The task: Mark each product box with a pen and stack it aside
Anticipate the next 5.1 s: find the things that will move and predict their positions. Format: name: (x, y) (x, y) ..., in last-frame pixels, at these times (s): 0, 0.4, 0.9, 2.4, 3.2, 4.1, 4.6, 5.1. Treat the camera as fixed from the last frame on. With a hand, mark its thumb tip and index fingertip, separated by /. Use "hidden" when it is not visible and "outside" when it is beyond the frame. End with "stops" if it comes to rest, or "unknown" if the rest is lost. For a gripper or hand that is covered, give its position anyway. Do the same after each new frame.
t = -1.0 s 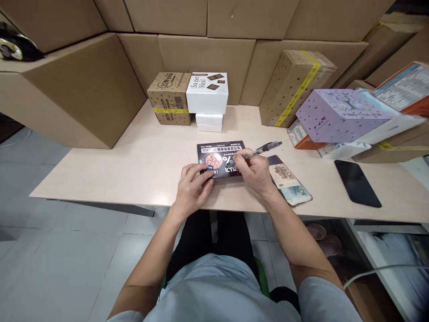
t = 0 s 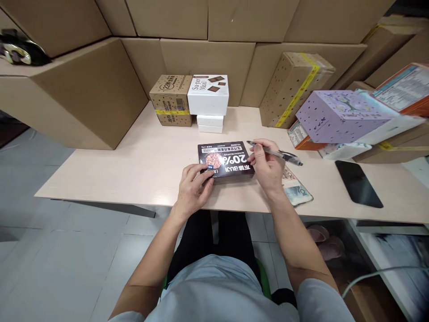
black 20% product box: (225, 159) (225, 159) (225, 159) (225, 159) (225, 159) (215, 156) (347, 80) (362, 85)
black pen: (275, 153) (252, 172) stops
phone in banknote-patterned case: (294, 186) (294, 186) (277, 175) (225, 193) (288, 169) (296, 188) stops
left hand: (211, 179)/(214, 173) (209, 177)/(212, 171) (209, 177)/(212, 171) (207, 181)/(212, 173) (209, 177)/(212, 171) (196, 170)/(199, 164) (194, 172)/(189, 160) (200, 174)/(197, 163)
right hand: (256, 146)/(251, 144) (257, 167)/(246, 160) (270, 179)/(278, 169) (241, 179)/(211, 177) (282, 177)/(290, 162) (231, 177)/(225, 143) (331, 116)/(403, 70) unknown

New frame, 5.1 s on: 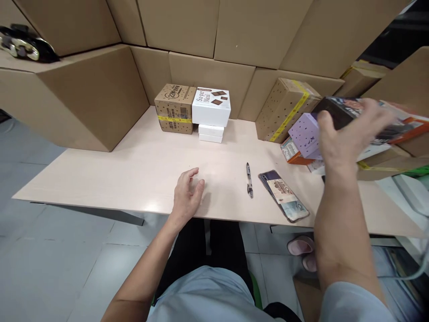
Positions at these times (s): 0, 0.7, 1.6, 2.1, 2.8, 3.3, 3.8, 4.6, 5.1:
black 20% product box: (344, 113) (357, 119) stops
white Super Meal box: (212, 105) (214, 107) (225, 176) (225, 177) (224, 168) (223, 166) (226, 160) (222, 168) (222, 171)
left hand: (201, 181)/(198, 171) (200, 181)/(198, 172) (191, 173)/(188, 164) (192, 172)/(199, 167) (195, 175)/(191, 158) (195, 175)/(192, 158) (196, 178)/(195, 163) (190, 173)/(197, 176) (201, 180)/(205, 172)

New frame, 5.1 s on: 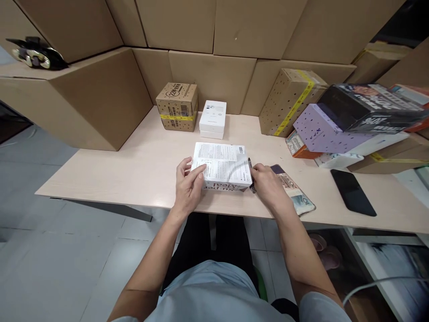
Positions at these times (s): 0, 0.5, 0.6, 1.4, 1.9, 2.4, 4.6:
black pen: (251, 174) (285, 155) (290, 148) (248, 150) (260, 147) (246, 171) hidden
phone in banknote-patterned case: (294, 191) (294, 191) (294, 191) (294, 191) (294, 191) (294, 191) (223, 182)
left hand: (201, 175)/(205, 168) (216, 184)/(217, 175) (218, 187)/(218, 178) (218, 189)/(220, 180) (218, 189)/(220, 180) (198, 176)/(200, 169) (198, 176)/(198, 173)
right hand: (254, 175)/(247, 176) (272, 150)/(273, 150) (271, 138)/(270, 143) (230, 151)/(231, 155) (241, 142)/(241, 146) (252, 166)/(241, 164) (241, 170)/(210, 170)

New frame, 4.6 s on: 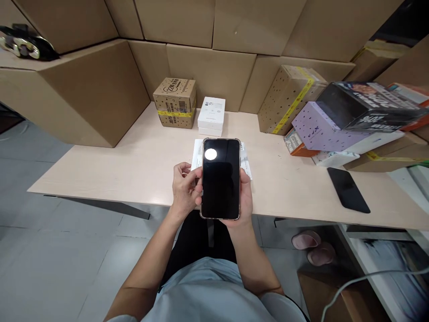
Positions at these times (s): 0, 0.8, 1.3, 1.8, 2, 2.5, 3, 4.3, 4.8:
phone in banknote-patterned case: (221, 179) (230, 178) (282, 183) (282, 190) stops
white Super Meal box: (221, 162) (221, 162) (220, 163) (218, 163) (214, 161) (212, 160) (217, 156) (248, 117) (248, 117)
flat white power bank box: (212, 112) (212, 112) (212, 112) (212, 112) (212, 112) (212, 112) (212, 112) (207, 109) (209, 177)
left hand: (196, 173)/(195, 170) (203, 176)/(205, 169) (202, 174)/(206, 168) (194, 170)/(192, 158) (189, 168)/(188, 159) (186, 167)/(187, 160) (182, 168)/(177, 157) (193, 172)/(189, 164) (174, 164)/(168, 157)
right hand: (239, 167)/(208, 168) (250, 165)/(216, 165) (274, 184)/(289, 170) (242, 188)/(254, 147) (232, 191)/(231, 145) (232, 188)/(227, 143) (229, 174)/(235, 137) (201, 120)/(207, 112) (230, 200)/(223, 184)

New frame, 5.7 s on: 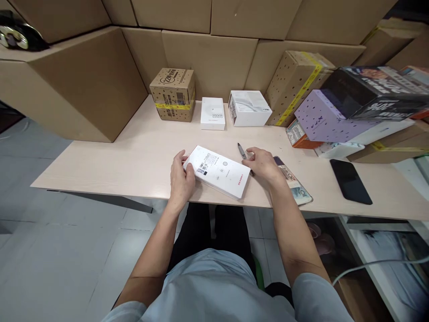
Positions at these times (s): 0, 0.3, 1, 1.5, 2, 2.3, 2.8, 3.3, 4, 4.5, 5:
black pen: (245, 157) (259, 160) (259, 151) (262, 149) (270, 150) (262, 165) (260, 164) (270, 159) (247, 153) (238, 154) (234, 154)
flat white power bank box: (218, 172) (219, 171) (220, 159) (221, 156) (223, 153) (223, 162) (223, 160) (224, 164) stops
left hand: (190, 165)/(185, 151) (188, 163)/(183, 151) (189, 165)/(187, 151) (189, 164)/(186, 151) (185, 160)/(185, 152) (194, 165)/(196, 161) (195, 166)/(197, 159) (196, 167)/(200, 162) (206, 179)/(215, 177) stops
right hand: (245, 161)/(244, 152) (254, 163)/(255, 168) (251, 152)/(249, 146) (253, 150)/(251, 141) (258, 151)/(257, 151) (253, 168)/(256, 164) (252, 169)/(254, 163) (265, 166)/(263, 158) (232, 146)/(225, 150) (223, 155)/(222, 162) (221, 156)/(221, 164)

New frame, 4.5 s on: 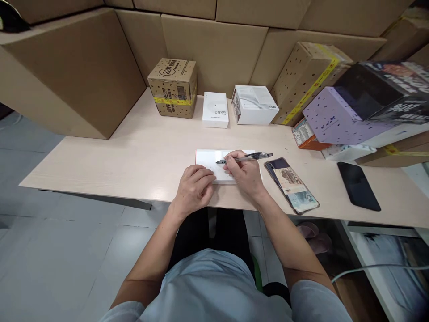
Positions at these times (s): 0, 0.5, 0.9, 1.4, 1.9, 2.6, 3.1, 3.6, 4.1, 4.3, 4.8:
black pen: (245, 158) (241, 158) (284, 160) (258, 173) (265, 189) stops
phone in banknote-patterned case: (292, 186) (292, 186) (292, 186) (292, 186) (292, 186) (286, 178) (290, 205) hidden hidden hidden (304, 176)
flat white power bank box: (225, 166) (225, 166) (225, 166) (224, 166) (223, 168) (230, 169) (236, 171) stops
left hand: (209, 183)/(219, 180) (208, 183)/(218, 180) (206, 183)/(216, 180) (193, 171)/(199, 168) (190, 167)/(195, 160) (197, 169)/(199, 163) (200, 169)/(202, 163) (200, 173)/(203, 166) (199, 173)/(204, 165) (200, 174)/(204, 165) (200, 169)/(203, 163)
right hand: (226, 157)/(225, 164) (224, 157)/(224, 166) (269, 148)/(265, 141) (264, 165)/(254, 152) (241, 189)/(236, 154) (277, 184)/(293, 167) (305, 190)/(263, 172) (242, 176)/(210, 176) (240, 174)/(210, 173) (242, 174)/(209, 172) (292, 178)/(301, 163)

